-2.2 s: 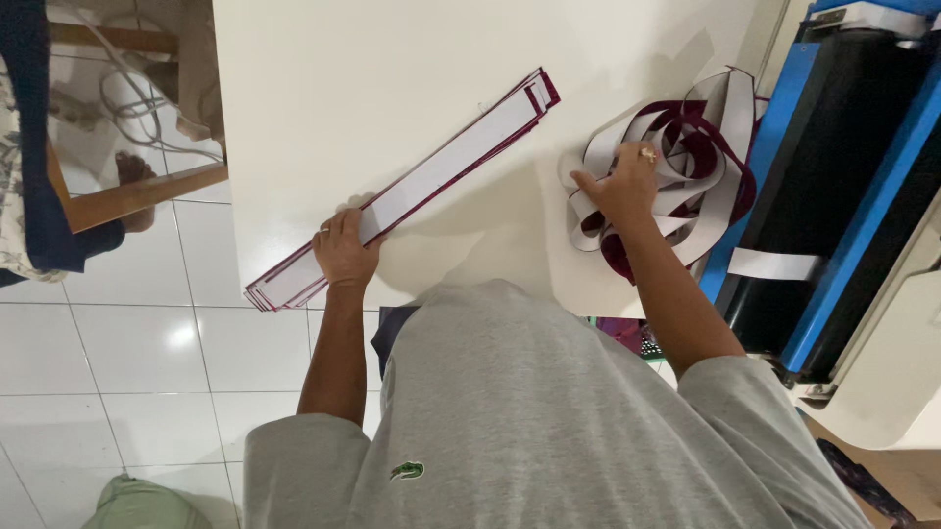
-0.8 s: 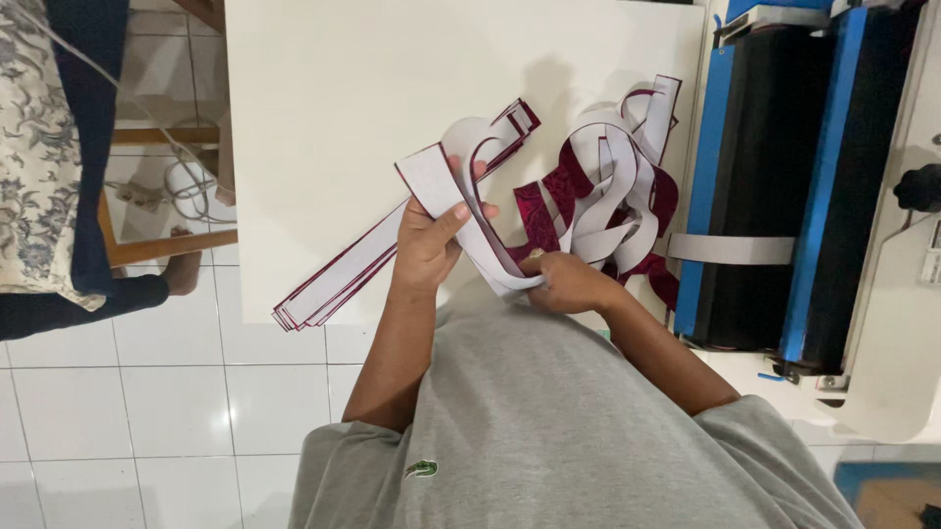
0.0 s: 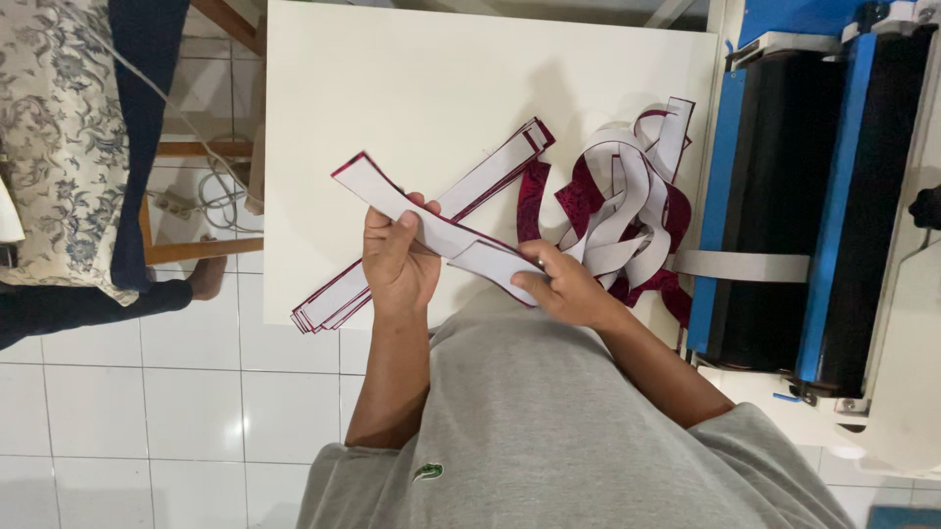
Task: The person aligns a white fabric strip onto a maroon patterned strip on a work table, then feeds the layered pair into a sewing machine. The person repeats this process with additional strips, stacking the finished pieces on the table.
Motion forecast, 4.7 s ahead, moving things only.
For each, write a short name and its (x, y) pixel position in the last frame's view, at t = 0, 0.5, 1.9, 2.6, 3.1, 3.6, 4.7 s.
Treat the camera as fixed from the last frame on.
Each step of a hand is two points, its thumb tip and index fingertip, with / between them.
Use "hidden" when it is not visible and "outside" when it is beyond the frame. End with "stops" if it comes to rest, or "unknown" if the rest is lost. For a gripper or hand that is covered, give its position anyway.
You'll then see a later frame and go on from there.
bunch of white and maroon strips: (459, 245) (448, 252) (480, 243) (432, 259) (450, 272) (489, 261) (482, 235)
left hand: (408, 209)/(399, 188) (367, 213)/(372, 200) (456, 217)/(485, 207) (371, 222)/(363, 178) (427, 215)/(459, 218) (484, 221)/(492, 217) (442, 221)/(495, 200)
right hand: (516, 280)/(519, 263) (543, 250)/(545, 247) (533, 264)/(535, 231) (519, 294)/(515, 288) (555, 233)/(578, 229) (512, 261)/(520, 256) (522, 278)/(514, 262)

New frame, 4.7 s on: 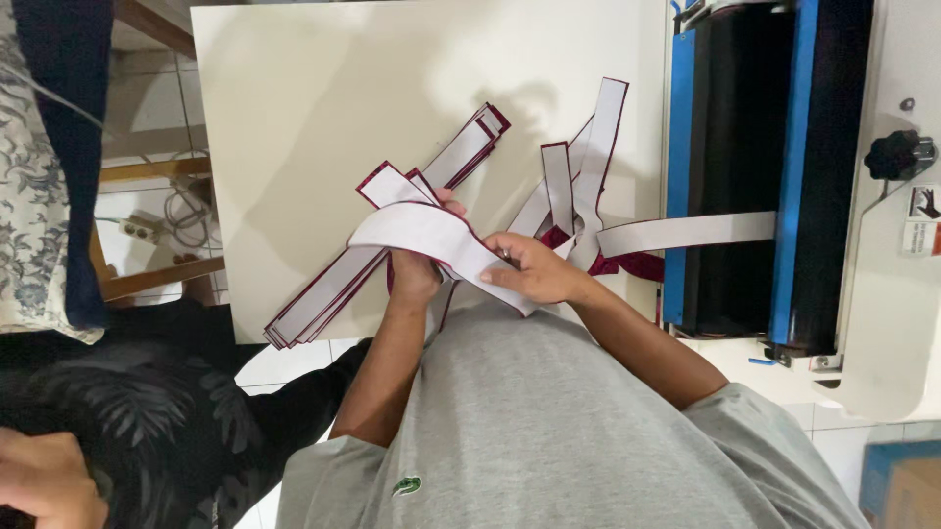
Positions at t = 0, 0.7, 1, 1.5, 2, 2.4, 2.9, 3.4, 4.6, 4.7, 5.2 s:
bunch of white and maroon strips: (434, 238) (428, 266) (406, 288) (328, 323) (380, 294) (385, 280) (449, 235) (444, 237) (261, 350) (258, 349) (266, 336)
left hand: (388, 230)/(444, 200) (401, 231)/(413, 212) (379, 267)/(396, 252) (242, 331)/(270, 281) (381, 273)/(388, 251) (394, 267)/(400, 246) (458, 237)/(471, 211) (444, 238)/(455, 209) (219, 384)/(235, 304) (230, 376)/(238, 302) (218, 351)/(246, 295)
right hand: (481, 277)/(472, 261) (469, 262)/(474, 212) (528, 133)/(545, 117) (545, 217)/(602, 184) (546, 195)/(605, 180) (547, 188)/(573, 173) (548, 224)/(543, 196) (521, 208)/(533, 160) (487, 287)/(462, 238) (490, 288)/(462, 239) (495, 267)/(489, 249)

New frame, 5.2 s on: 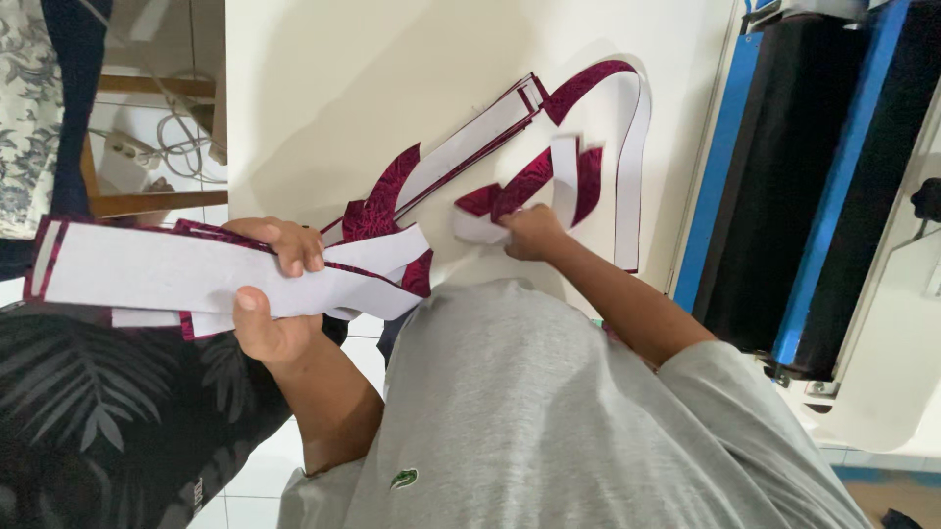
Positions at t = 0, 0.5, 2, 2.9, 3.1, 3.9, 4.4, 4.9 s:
bunch of white and maroon strips: (294, 282) (449, 217) (446, 224) (486, 233) (478, 218) (513, 232) (503, 230) (515, 233)
single white and maroon strip: (637, 125) (637, 125) (637, 125) (553, 196) (494, 212) hidden hidden hidden
left hand: (244, 290)/(276, 235) (407, 197)/(448, 165) (441, 204)/(462, 179) (469, 163)/(499, 186) (435, 174)/(476, 143) (548, 296)/(561, 270) (505, 268)/(545, 241) (525, 300)/(556, 266)
right hand: (510, 245)/(506, 227) (505, 246)/(488, 231) (507, 248)/(509, 220) (553, 238)/(542, 194) (536, 294)/(526, 268) (558, 237)/(558, 151) (559, 217)/(571, 197) (542, 230)/(536, 178)

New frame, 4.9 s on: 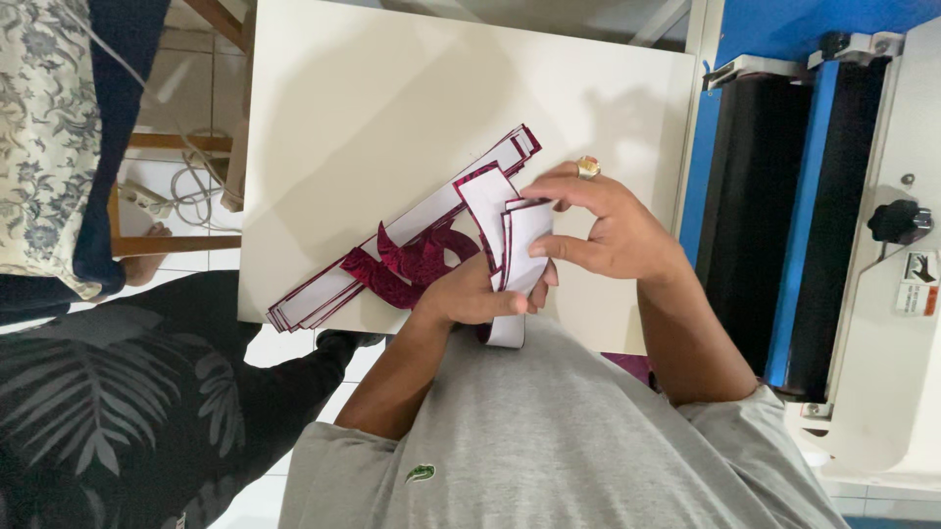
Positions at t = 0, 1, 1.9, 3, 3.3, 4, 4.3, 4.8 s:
bunch of white and maroon strips: (512, 250) (500, 249) (512, 249) (487, 262) (507, 264) (539, 264) (537, 265) (525, 284)
left hand: (523, 308)/(550, 282) (536, 270)/(530, 246) (506, 249)/(538, 247) (478, 241)/(526, 231) (491, 256)/(525, 222) (539, 320)/(553, 282) (532, 307)/(549, 277) (500, 256)/(528, 250)
right hand: (536, 246)/(529, 199) (534, 266)/(552, 192) (556, 298)/(550, 291) (575, 333)/(592, 316) (526, 251)/(517, 215) (573, 218)/(577, 213) (564, 237)/(566, 227) (580, 246)/(580, 230)

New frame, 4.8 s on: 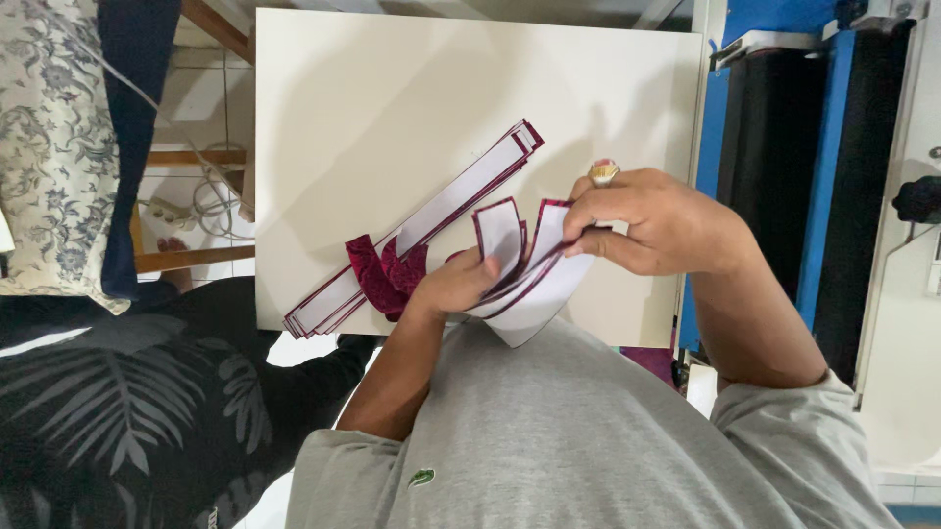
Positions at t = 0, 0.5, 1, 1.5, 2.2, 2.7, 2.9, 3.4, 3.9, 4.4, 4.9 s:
flat stack of white and maroon strips: (415, 231) (415, 231) (415, 231) (415, 231) (415, 231) (415, 231) (415, 231) (415, 231) (362, 195) (369, 198) (375, 201)
bunch of white and maroon strips: (522, 287) (524, 255) (556, 233) (551, 178) (548, 202) (602, 179) (580, 173) (446, 211) (425, 230) (427, 238) (430, 237)
left hand: (497, 259)/(529, 249) (545, 263)/(578, 256) (543, 294)/(581, 239) (578, 197)/(527, 118) (551, 246)/(488, 150) (510, 234)/(484, 216) (470, 245)/(456, 219) (355, 304)/(341, 289) (369, 295)/(350, 260) stops
right hand: (571, 248)/(570, 232) (536, 206)/(536, 148) (601, 166)/(594, 137) (558, 147)/(588, 108) (608, 161)/(631, 133) (823, 75)/(810, 75) (879, 3)/(856, 6) (544, 124)/(552, 105) (482, 211)/(467, 196) (490, 204)/(480, 202) (500, 209)/(488, 204)

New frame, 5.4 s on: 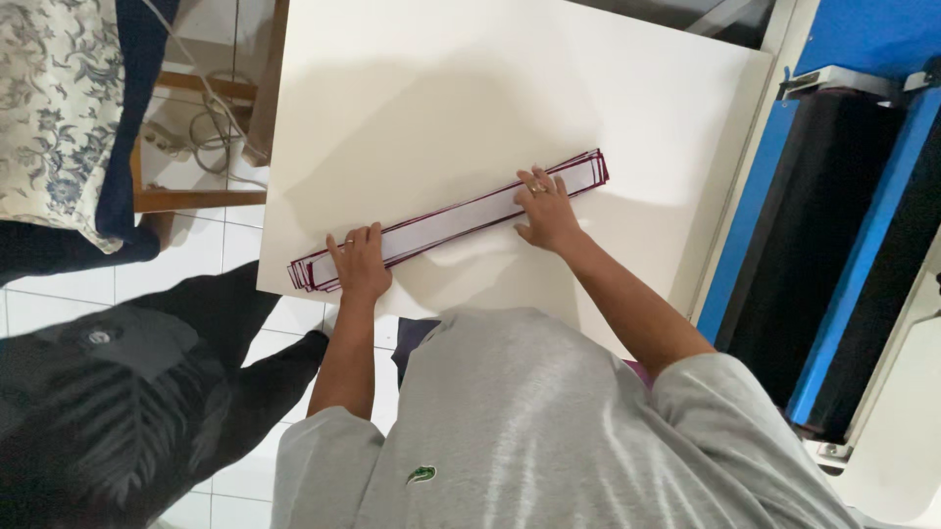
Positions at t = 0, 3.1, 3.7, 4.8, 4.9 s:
left hand: (379, 266)/(375, 226) outside outside outside outside

